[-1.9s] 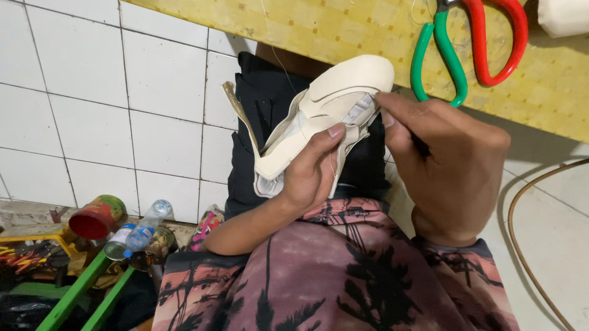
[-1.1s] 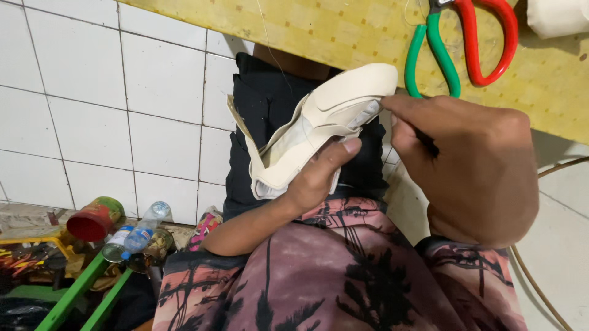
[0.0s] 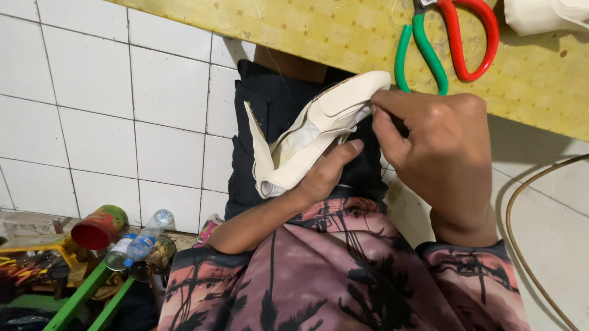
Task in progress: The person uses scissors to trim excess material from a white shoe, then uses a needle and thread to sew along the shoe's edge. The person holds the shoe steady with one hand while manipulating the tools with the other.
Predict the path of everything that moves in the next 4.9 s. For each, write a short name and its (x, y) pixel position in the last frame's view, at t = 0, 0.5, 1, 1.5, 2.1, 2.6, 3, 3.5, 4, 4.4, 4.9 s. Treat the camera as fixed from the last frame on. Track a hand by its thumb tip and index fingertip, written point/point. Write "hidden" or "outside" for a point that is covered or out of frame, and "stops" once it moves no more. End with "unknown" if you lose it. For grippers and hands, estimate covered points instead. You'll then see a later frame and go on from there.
cream white shoe with loose strap: (313, 134) (308, 132) (308, 147) (322, 131) (274, 134) stops
wooden-handled stitching awl: (398, 124) (393, 122) (343, 131) (343, 131) (343, 131) (343, 131) (343, 131) (343, 131) (343, 131) (343, 131) hidden
thin white sewing thread: hidden hidden (315, 173) (315, 156) (298, 120) (282, 87) (246, 77) (409, 166) (349, 172) (296, 178) hidden
left hand: (360, 145)/(360, 116) (331, 187)/(330, 143) (288, 221)/(293, 213) (313, 146)/(320, 118) (213, 90)/(220, 88) (282, 77)/(273, 76) (175, 30)/outside outside outside (181, 209)/(197, 214) (244, 215)/(250, 213)
right hand: (377, 107)/(381, 131) (371, 108)/(381, 109) (339, 175)/(349, 163) (325, 172)/(333, 178) (519, 150)/(539, 134) (271, 200)/(258, 184) (259, 167)/(254, 139) (500, 251)/(515, 263) (467, 236)/(529, 252) (349, 184)/(381, 129) (312, 105)/(332, 70)

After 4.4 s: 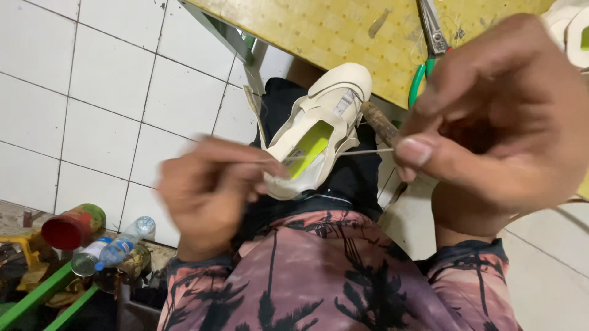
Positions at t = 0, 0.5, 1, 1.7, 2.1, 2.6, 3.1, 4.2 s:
cream white shoe with loose strap: (315, 131) (315, 131) (314, 123) (309, 144) (286, 169) (282, 159) (288, 143) (306, 137)
left hand: (250, 163)/(263, 169) (275, 197)/(280, 197) (332, 137)/(333, 122) (330, 160)/(349, 152) (311, 177)/(312, 170) (312, 169)/(306, 169) (316, 152)/(311, 148) (322, 162)/(325, 160)
right hand: (405, 143)/(443, 95) (362, 101)/(380, 78) (369, 120)/(376, 114) (372, 139)/(370, 143) (344, 164)/(345, 165) (341, 152)/(341, 154) (372, 162)/(367, 169) (465, 180)/(474, 178)

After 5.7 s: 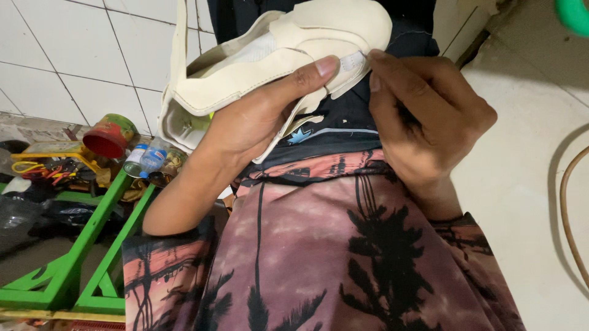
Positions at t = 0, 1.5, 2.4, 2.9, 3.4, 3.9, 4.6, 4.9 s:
cream white shoe with loose strap: (274, 72) (274, 86) (274, 109) (270, 91) (266, 86) (279, 81) (271, 80) (271, 81)
wooden-handled stitching awl: hidden hidden hidden (400, 103) (397, 104) (409, 88) (405, 79) (403, 76)
left hand: (335, 67)/(342, 33) (343, 74)/(355, 42) (346, 115)/(361, 62) (266, 110)/(264, 86) (300, 92)/(300, 105) (314, 108)/(314, 112) (305, 97)/(302, 104) (303, 95)/(298, 105)
right hand: (388, 70)/(376, 62) (385, 65)/(371, 70) (383, 80)/(396, 107) (389, 86)/(381, 101) (380, 90)/(367, 93) (384, 75)/(376, 75) (371, 72)/(375, 67) (412, 86)/(403, 90)

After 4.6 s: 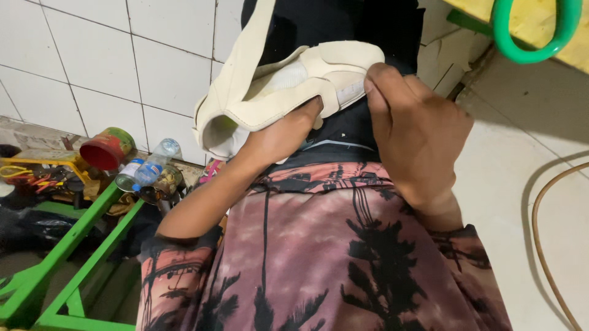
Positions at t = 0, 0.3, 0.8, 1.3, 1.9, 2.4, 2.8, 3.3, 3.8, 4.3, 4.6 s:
cream white shoe with loose strap: (285, 95) (286, 94) (286, 94) (284, 92) (283, 90) (282, 87) (291, 90) (291, 81) (287, 81) stops
wooden-handled stitching awl: (397, 92) (395, 89) (419, 95) (417, 102) hidden hidden hidden hidden hidden hidden hidden
thin white sewing thread: hidden (381, 84) (387, 88) (389, 95) (425, 81) hidden hidden hidden hidden hidden hidden
left hand: (313, 111)/(309, 117) (312, 107)/(307, 116) (312, 106)/(301, 121) (314, 106)/(316, 120) (268, 143)/(284, 140) (269, 139)/(277, 147) (244, 121)/(257, 115) (322, 96)/(294, 117) (319, 95)/(323, 90) (319, 98)/(296, 109) (318, 98)/(311, 104)
right hand: (371, 85)/(373, 84) (402, 97)/(395, 101) (428, 95)/(423, 99) (387, 130)/(398, 114) (491, 104)/(509, 69) (357, 130)/(368, 75) (359, 99)/(359, 67) (378, 89)/(373, 76) (380, 67)/(379, 76) (372, 63)/(377, 73) (374, 64)/(379, 71)

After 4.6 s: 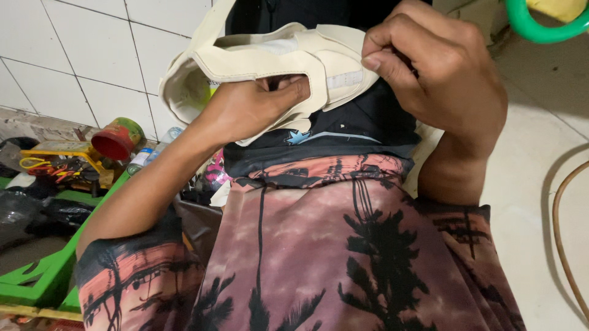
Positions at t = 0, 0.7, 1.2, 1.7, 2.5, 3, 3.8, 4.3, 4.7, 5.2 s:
cream white shoe with loose strap: (271, 72) (269, 71) (279, 76) (289, 73) stops
wooden-handled stitching awl: hidden hidden (416, 71) (411, 83) hidden hidden hidden hidden hidden hidden
thin white sewing thread: hidden hidden hidden hidden hidden (382, 90) (350, 92) (351, 93) (354, 92) (355, 88)
left hand: (310, 89)/(304, 95) (297, 95)/(273, 98) (306, 94)/(304, 92) (337, 71)/(346, 46) (354, 62)/(338, 32) (351, 57)/(341, 29) (351, 54)/(348, 32) stops
right hand: (369, 50)/(375, 58) (361, 53)/(367, 65) (370, 54)/(372, 62) (366, 68)/(388, 38) (418, 95)/(424, 50) (413, 105)/(418, 66) (371, 71)/(366, 60) (372, 70)/(365, 59) (372, 69)/(365, 59) (379, 68)/(363, 60)

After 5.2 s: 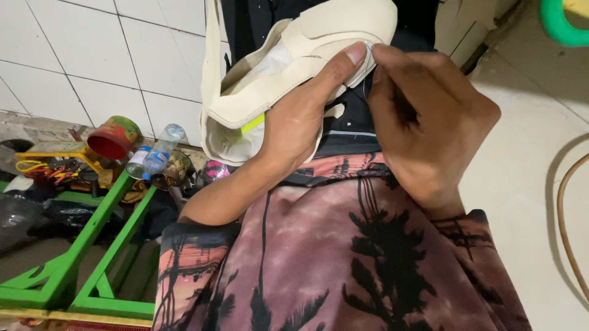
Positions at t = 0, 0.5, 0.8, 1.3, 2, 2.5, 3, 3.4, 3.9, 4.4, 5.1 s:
cream white shoe with loose strap: (294, 74) (295, 74) (296, 74) (296, 77) (292, 85) (291, 87) (289, 88) (285, 96) (285, 99) (285, 96) (290, 88)
wooden-handled stitching awl: hidden hidden hidden hidden (415, 90) (406, 75) (405, 85) (403, 97) (403, 106) (406, 101) (414, 101)
thin white sewing thread: (364, 90) (366, 91) (368, 91) (376, 83) hidden hidden hidden hidden hidden hidden hidden
left hand: (359, 54)/(357, 31) (360, 54)/(358, 30) (360, 55)/(359, 29) (364, 56)/(367, 38) (368, 67)/(372, 38) (368, 63)/(375, 28) (313, 120)/(329, 97) (302, 115)/(286, 83) (277, 121)/(286, 93) (283, 117)/(281, 92) (327, 108)/(331, 101)
right hand: (391, 68)/(374, 60) (392, 69)/(379, 56) (390, 70)/(377, 57) (394, 73)/(381, 57) (402, 70)/(382, 72) (395, 56)/(401, 87) (403, 72)/(391, 95) (390, 82)/(374, 83) (391, 91)/(375, 92) (384, 82)/(376, 82) (390, 80)/(381, 82)

